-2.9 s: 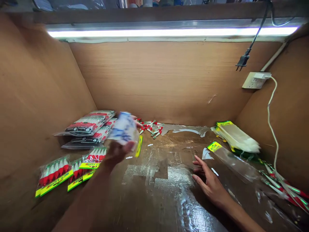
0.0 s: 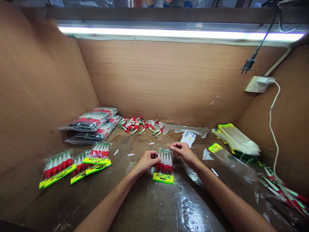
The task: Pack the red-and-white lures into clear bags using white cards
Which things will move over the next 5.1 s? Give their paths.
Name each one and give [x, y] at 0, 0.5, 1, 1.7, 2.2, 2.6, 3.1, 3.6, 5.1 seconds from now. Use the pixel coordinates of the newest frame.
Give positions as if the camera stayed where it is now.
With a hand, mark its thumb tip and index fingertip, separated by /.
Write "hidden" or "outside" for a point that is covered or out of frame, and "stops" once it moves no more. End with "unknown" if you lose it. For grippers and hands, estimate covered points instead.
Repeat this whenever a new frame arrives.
clear bag filled with lures: [164, 165] [165, 166] [164, 164] [166, 159] [163, 159] [163, 159] [163, 162] [163, 165] [152, 176]
left hand: [163, 160]/[161, 160] [165, 159]/[163, 159] [165, 159]/[165, 158] [164, 155]/[164, 155] [163, 154]/[161, 154] [162, 154]/[162, 153] [164, 156]/[163, 157] [163, 153]/[165, 150] [157, 151]/[159, 146]
right hand: [171, 147]/[170, 149] [170, 148]/[169, 149] [170, 146]/[170, 148] [167, 155]/[165, 153] [165, 154]/[164, 153] [168, 150]/[165, 148] [169, 147]/[168, 147] [168, 149]/[167, 151] [160, 147]/[160, 150]

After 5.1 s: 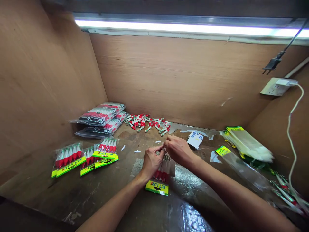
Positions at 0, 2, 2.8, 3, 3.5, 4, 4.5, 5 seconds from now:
clear bag filled with lures: [160, 174] [171, 170] [168, 176] [168, 175] [169, 187] [170, 190] [168, 196] [168, 197]
left hand: [166, 149]/[168, 144] [164, 145]/[166, 144] [167, 155]/[166, 156] [166, 155]/[167, 156] [168, 164]/[168, 166] [170, 180]/[171, 164] [167, 179]/[170, 174] [166, 180]/[168, 178]
right hand: [168, 145]/[168, 148] [233, 180]/[230, 173] [172, 155]/[170, 158] [172, 156]/[170, 157] [177, 165]/[175, 167] [178, 170]/[176, 172] [183, 180]/[173, 175] [183, 189]/[175, 186]

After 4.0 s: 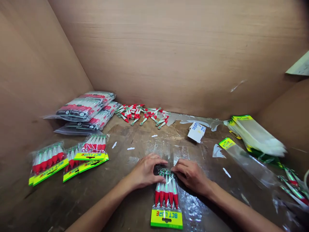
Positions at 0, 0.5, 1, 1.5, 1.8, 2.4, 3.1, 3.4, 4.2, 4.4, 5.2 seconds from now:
folded white card with blue writing: [196, 132] [196, 132] [196, 132] [196, 132] [196, 132] [196, 132] [195, 132] [175, 130] [146, 154] stops
clear bag filled with lures: [167, 197] [165, 205] [164, 206] [164, 206] [165, 207] [179, 203] hidden hidden outside outside hidden
left hand: [167, 185]/[169, 165] [164, 184]/[167, 177] [162, 186]/[165, 182] [153, 179]/[155, 170] [165, 181]/[161, 174] [169, 176]/[167, 174] unknown
right hand: [176, 171]/[174, 173] [182, 184]/[171, 178] [183, 194]/[173, 192] [188, 188]/[179, 178] [181, 181]/[176, 181] [188, 177]/[182, 175] [202, 141]/[197, 133] [183, 129]/[184, 135] [131, 119]/[138, 119] [133, 119]/[139, 120] [154, 116]/[156, 118]

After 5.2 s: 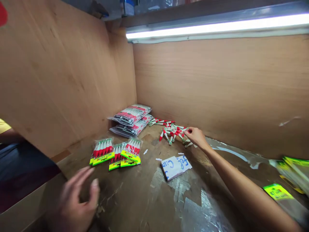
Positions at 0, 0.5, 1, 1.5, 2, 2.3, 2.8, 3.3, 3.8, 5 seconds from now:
folded white card with blue writing: [176, 167] [179, 165] [188, 177] [185, 167] [186, 170] [189, 169] [189, 171] [188, 171] [184, 175] [185, 178]
red-and-white lure: [185, 130] [219, 149] [203, 155] [199, 163] [190, 179] [190, 184] stops
red-and-white lure: hidden [237, 162] [237, 162] [237, 162] [237, 162] [232, 164] [234, 145] [200, 166] [194, 181] [190, 181]
right hand: [186, 132]/[187, 134] [224, 153]/[220, 150] [214, 159]/[211, 157] [212, 163]/[207, 163] [197, 180]/[192, 178] [234, 162]/[225, 158] [237, 151]/[227, 147] [210, 172]/[205, 170] [196, 182]/[193, 182] [201, 141]/[196, 139]

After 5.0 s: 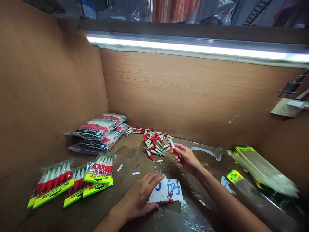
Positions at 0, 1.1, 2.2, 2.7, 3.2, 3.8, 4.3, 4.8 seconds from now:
red-and-white lure: [172, 146] [169, 188] stops
red-and-white lure: hidden hidden [165, 146] [175, 162] [175, 161] [170, 179] [169, 186] [169, 184]
left hand: [155, 207]/[166, 177] [158, 205]/[164, 173] [156, 211]/[163, 174] [157, 209]/[163, 173] [157, 207]/[164, 173] [157, 204]/[162, 171] stops
right hand: [176, 148]/[173, 146] [169, 187]/[167, 189] [165, 150]/[162, 147] [181, 165]/[181, 160] [184, 157]/[180, 165] [172, 178]/[170, 178] [169, 183]/[167, 185] [152, 158]/[154, 159]

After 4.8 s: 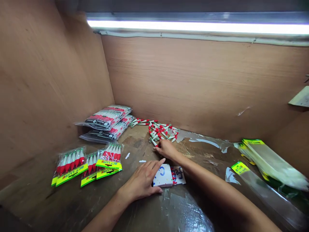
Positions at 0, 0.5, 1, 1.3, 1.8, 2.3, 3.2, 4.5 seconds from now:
folded white card with blue writing: [167, 176] [167, 176] [169, 176] [169, 175] [168, 174] [170, 174] [202, 204] [195, 200]
empty clear bag with yellow header: [265, 191] [265, 191] [265, 191] [265, 191] [265, 191] [265, 191] [213, 171] [188, 202]
red-and-white lure: [157, 146] [168, 131] [183, 162] [178, 166] [172, 165] [174, 166] hidden hidden
left hand: [161, 193]/[166, 161] [160, 194]/[165, 162] [160, 191]/[166, 161] [160, 191]/[167, 162] [159, 190]/[166, 163] [161, 188]/[168, 165] [210, 184]/[199, 166] [195, 186]/[187, 192]
right hand: [156, 148]/[159, 149] [168, 135]/[163, 137] [189, 166]/[187, 165] [184, 166]/[181, 167] [173, 166]/[171, 165] [194, 162]/[190, 159] [225, 182]/[220, 182] [209, 191]/[205, 196]

